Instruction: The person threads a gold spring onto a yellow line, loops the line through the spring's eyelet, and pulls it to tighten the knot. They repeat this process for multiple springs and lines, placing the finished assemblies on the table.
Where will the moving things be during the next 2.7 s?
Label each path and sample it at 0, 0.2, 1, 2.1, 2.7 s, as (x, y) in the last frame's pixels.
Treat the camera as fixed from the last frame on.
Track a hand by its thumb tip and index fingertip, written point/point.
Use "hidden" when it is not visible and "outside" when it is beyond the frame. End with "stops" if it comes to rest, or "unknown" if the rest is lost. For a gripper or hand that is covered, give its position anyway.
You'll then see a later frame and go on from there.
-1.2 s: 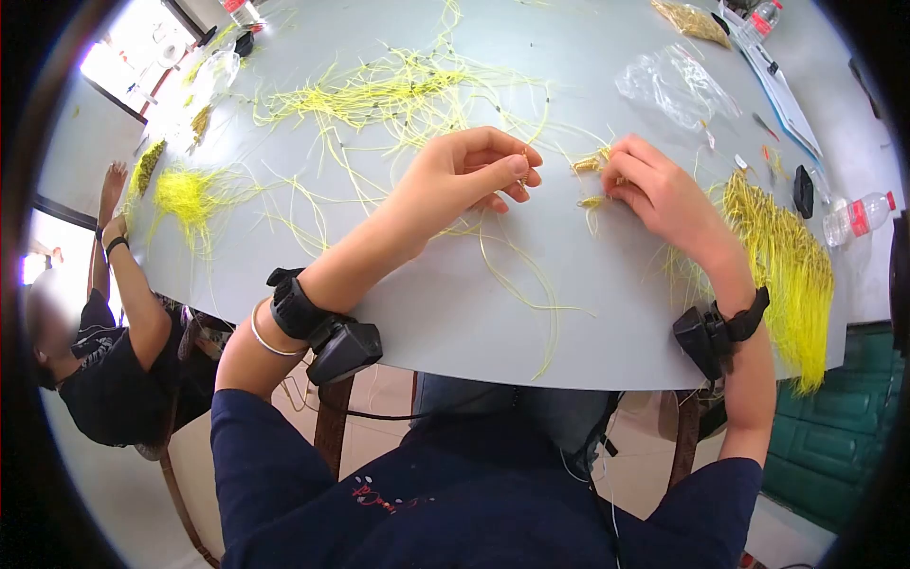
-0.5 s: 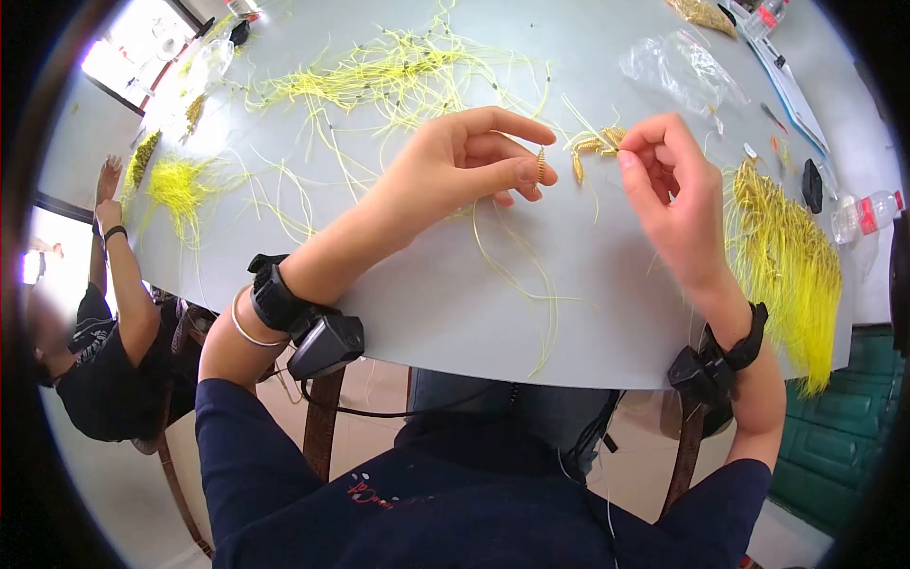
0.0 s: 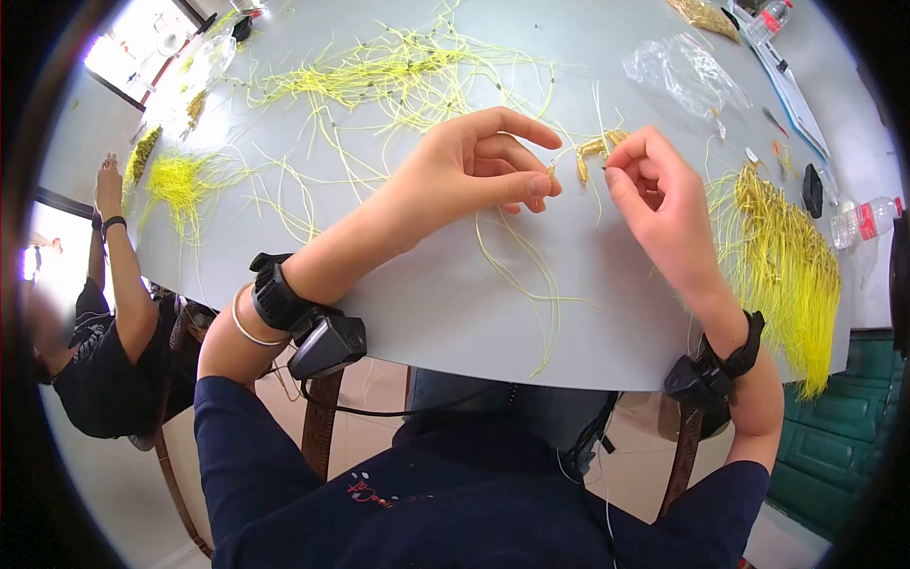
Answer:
gold spring: (552, 174) (552, 171) (561, 196) (572, 212) (580, 201)
yellow line with black bead: (603, 145) (603, 153) (549, 175) (569, 186) (557, 166)
left hand: (549, 186)/(553, 146) (549, 186)/(554, 146) (552, 211)/(562, 163) (558, 178)/(541, 186) (483, 94)/(530, 122)
right hand: (615, 175)/(622, 172) (606, 187)/(611, 183) (584, 195)/(582, 193) (582, 196)/(583, 202) (590, 199)/(590, 200)

